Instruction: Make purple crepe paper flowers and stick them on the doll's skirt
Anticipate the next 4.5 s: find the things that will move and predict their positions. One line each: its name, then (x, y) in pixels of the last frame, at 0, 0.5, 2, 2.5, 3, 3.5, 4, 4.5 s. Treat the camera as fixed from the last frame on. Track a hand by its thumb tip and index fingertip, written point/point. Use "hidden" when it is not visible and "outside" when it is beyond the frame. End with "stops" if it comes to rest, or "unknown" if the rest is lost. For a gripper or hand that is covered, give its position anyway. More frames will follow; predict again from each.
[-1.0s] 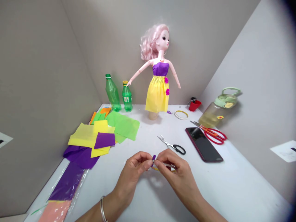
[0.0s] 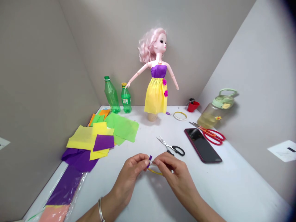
thin roll of double-sided tape: (160, 171) (158, 169) hidden (154, 165) (157, 171) (159, 181) (159, 181) (159, 184)
right hand: (156, 159)/(154, 169) (157, 155)/(151, 162) unknown

